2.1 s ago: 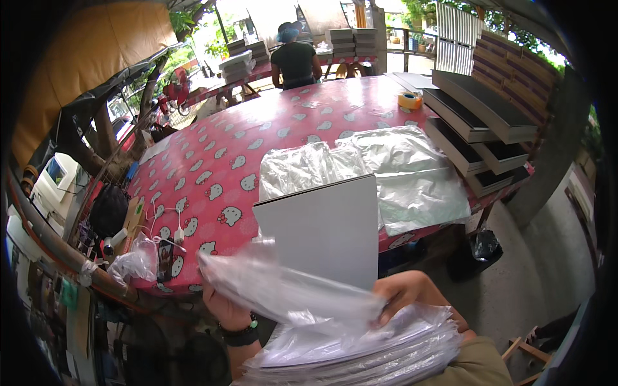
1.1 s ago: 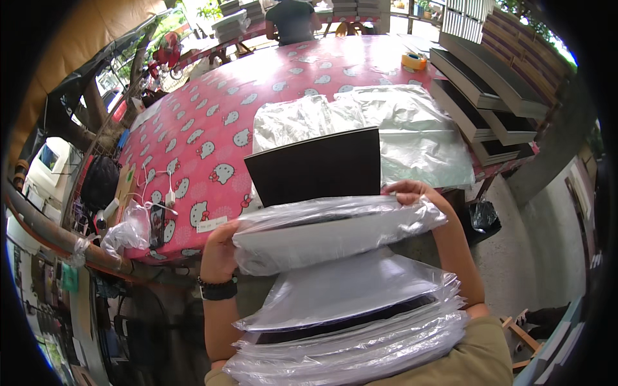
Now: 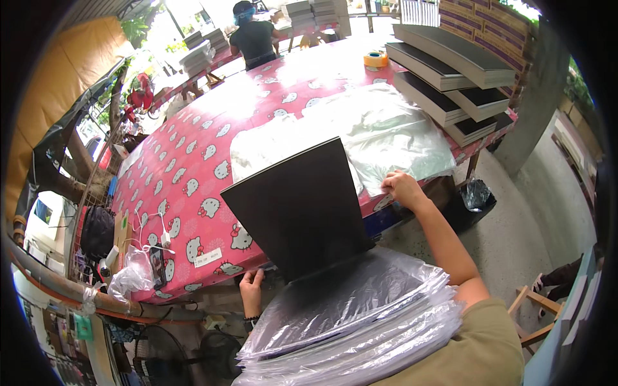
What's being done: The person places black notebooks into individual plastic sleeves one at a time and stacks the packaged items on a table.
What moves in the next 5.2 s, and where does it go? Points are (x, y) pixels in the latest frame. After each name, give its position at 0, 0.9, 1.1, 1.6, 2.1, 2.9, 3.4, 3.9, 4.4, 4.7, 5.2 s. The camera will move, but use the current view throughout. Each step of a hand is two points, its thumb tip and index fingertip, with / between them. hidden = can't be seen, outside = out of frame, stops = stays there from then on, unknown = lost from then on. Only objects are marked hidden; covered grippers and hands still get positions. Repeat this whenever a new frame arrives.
clear plastic sleeve: (396, 150) (374, 156) (348, 189) (336, 207) (322, 263) (318, 258) (310, 253) (326, 229) (282, 229) (293, 293) (281, 313)
left hand: (260, 270)/(263, 272) (253, 285)/(229, 236) (330, 257)/(309, 198) (290, 238)/(292, 236) (255, 254)/(270, 245) (289, 254)/(288, 240) (269, 242)/(269, 237) (227, 268)/(222, 259) (306, 272)/(291, 248) (198, 283)/(214, 275) (184, 298)/(200, 265)
right hand: (388, 189)/(385, 187) (360, 203)/(342, 193) (307, 239)/(294, 234) (309, 238)/(314, 233) (315, 224)/(315, 227) (318, 223)/(320, 221) (318, 231)/(319, 226) (420, 156)/(416, 166) (290, 265)/(286, 256) (389, 313)/(363, 311) (380, 318)/(364, 317)

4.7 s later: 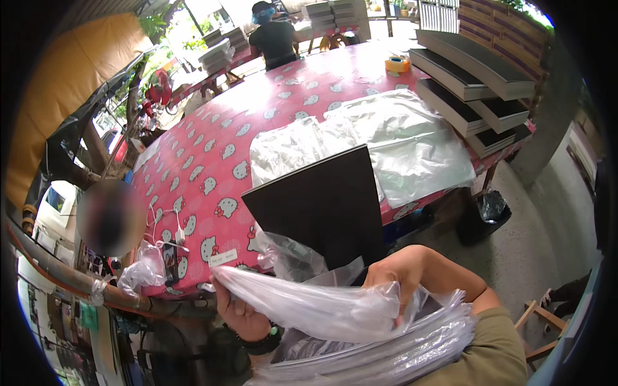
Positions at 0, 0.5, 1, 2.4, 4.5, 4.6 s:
black board sheet: (321, 210) (321, 210) (321, 210) (349, 304) hidden hidden
clear plastic sleeve: (309, 301) (296, 320) (311, 279) (344, 272) hidden hidden
left hand: (211, 286)/(229, 279) (197, 300)/(215, 268) (203, 281)/(210, 257) (303, 284)/(299, 280) (297, 245)/(298, 252) (289, 255)/(300, 260)
right hand: (404, 325)/(378, 322) (394, 329)/(377, 327) (436, 269)/(413, 256) (390, 257)/(389, 251) (320, 243)/(322, 239) (328, 233)/(325, 233)

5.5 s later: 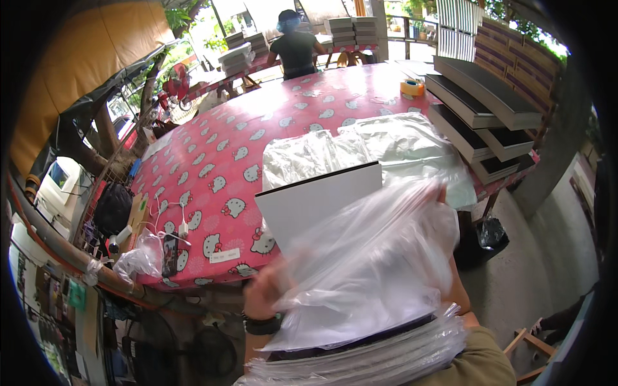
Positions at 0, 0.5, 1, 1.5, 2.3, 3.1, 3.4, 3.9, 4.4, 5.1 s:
white board sheet: (319, 207) (319, 207) (337, 256) (354, 314) (356, 314) hidden hidden hidden hidden hidden
clear plastic sleeve: (362, 256) (332, 220) (328, 245) (354, 318) (356, 317) hidden hidden hidden hidden hidden
clear plastic sleeve: hidden hidden hidden hidden hidden (392, 221) (346, 258) (337, 263) stops
left hand: (245, 271)/(273, 264) (258, 228)/(248, 206) (243, 244)/(258, 240) (296, 289)/(297, 296) (256, 274)/(257, 274) (350, 276)/(342, 227) (332, 239)/(334, 237) (320, 232)/(324, 235) (322, 234)/(326, 232) (320, 235)/(329, 240)
right hand: (427, 213)/(402, 214) (397, 184)/(391, 172) (399, 209)/(392, 210) (386, 265)/(389, 260) (416, 188)/(414, 176) (342, 260)/(342, 256) (343, 226)/(342, 223) (338, 238)/(340, 234) (339, 235)/(346, 236) (340, 231)/(347, 239)

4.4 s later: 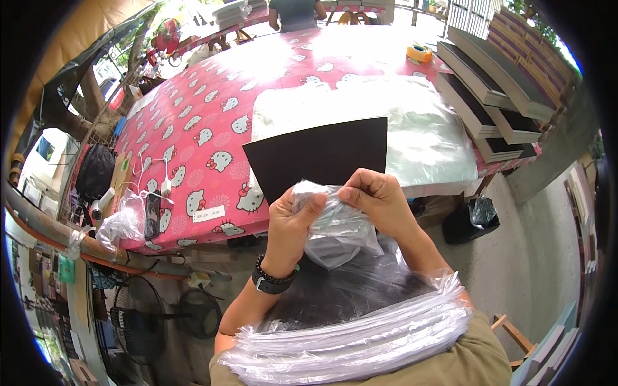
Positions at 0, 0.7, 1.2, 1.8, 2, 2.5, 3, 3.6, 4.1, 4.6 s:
black board sheet: (317, 156) (317, 156) (317, 156) (317, 156) (317, 156) (317, 156) (324, 180) (333, 249) (346, 278) (347, 281)
clear plastic sleeve: (336, 227) (337, 229) (343, 226) (340, 177) (283, 234) (289, 255) (322, 173) (333, 248) (349, 279) (352, 285)
left hand: (320, 193)/(324, 191) (318, 194)/(327, 200) (283, 197)/(290, 201) (287, 230)/(287, 219) (322, 234)/(322, 223) (233, 211)/(233, 200) (248, 171)/(240, 143) (262, 237)/(266, 237) (290, 248)/(281, 245) (285, 244)/(280, 243)
right hand: (339, 195)/(346, 196) (340, 191)/(347, 200) (441, 177)/(421, 172) (314, 214)/(313, 208) (368, 281)/(355, 271) (411, 232)/(376, 236) (388, 144)/(390, 120) (407, 218)/(399, 209) (385, 229)/(385, 231) (381, 229)/(382, 230)

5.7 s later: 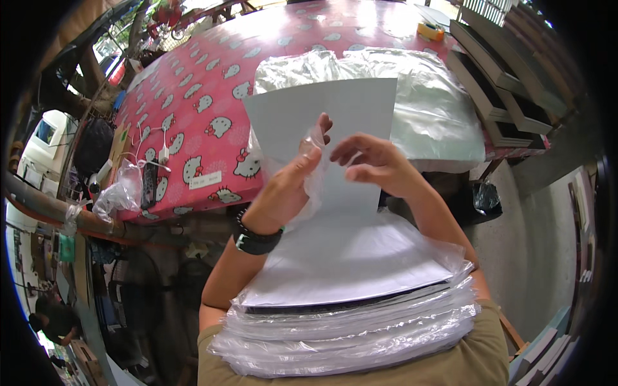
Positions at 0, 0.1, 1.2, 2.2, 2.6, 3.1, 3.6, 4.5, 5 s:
stack of plastic-sleeved boards: (348, 309) (348, 309) (348, 309) (348, 309) (348, 309) (348, 309) (348, 309) (347, 292) (352, 308)
white board sheet: (323, 135) (323, 135) (323, 135) (326, 147) (334, 168) (334, 190) (330, 188) (344, 248) (348, 266)
clear plastic sleeve: (304, 174) (308, 167) (325, 202) (322, 115) (336, 160) (336, 182) (328, 175) (344, 248) (350, 266)
left hand: (309, 146)/(324, 122) (314, 142)/(325, 118) (333, 205)/(330, 175) (236, 116)/(224, 98) (224, 148)/(238, 144) (264, 205)/(276, 197) (238, 210)/(241, 190) (282, 212)/(284, 215) (281, 210)/(286, 221)
right hand: (349, 175)/(345, 169) (336, 164)/(332, 153) (325, 183)/(334, 176) (400, 94)/(394, 78) (406, 128)/(399, 126) (398, 193)/(393, 189) (416, 182)/(410, 174) (385, 199)/(382, 198) (382, 195)/(382, 195)

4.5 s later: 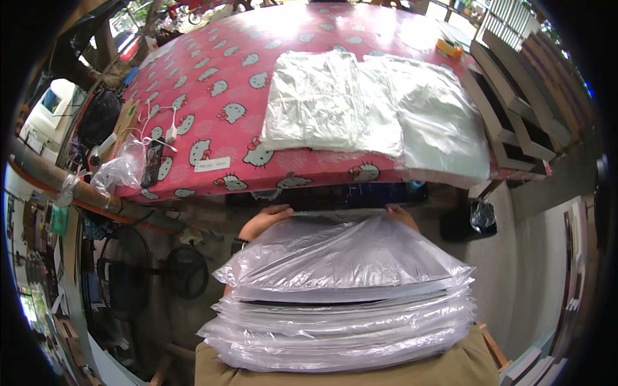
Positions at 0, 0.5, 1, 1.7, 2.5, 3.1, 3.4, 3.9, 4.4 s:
stack of plastic-sleeved boards: (343, 294) (344, 312) (347, 312) (347, 280) (342, 173) (248, 229) (258, 234) (252, 235) (251, 237)
pile of clear plastic sleeves: (330, 104) (330, 104) (330, 104) (330, 104) (330, 104) (330, 104) (326, 103) (331, 99) (354, 113)
white board sheet: (343, 251) (345, 270) (349, 272) (344, 250) hidden hidden hidden hidden hidden
clear plastic sleeve: (343, 251) (346, 270) (349, 272) (347, 251) hidden hidden hidden hidden hidden
left hand: (288, 208)/(289, 211) (285, 206)/(288, 218) (294, 208)/(295, 213) (222, 206)/(224, 184) (288, 205)/(279, 182) (200, 280)/(200, 263) (206, 282)/(206, 267) (206, 290)/(204, 274) (203, 282)/(200, 268)
right hand: (388, 208)/(385, 206) (386, 203)/(386, 204) (386, 205)/(388, 204) (437, 224)/(424, 200) (401, 200)/(406, 171) (364, 92)/(383, 96) (324, 97)/(358, 92) (348, 78)/(356, 82) (369, 176)/(366, 139)

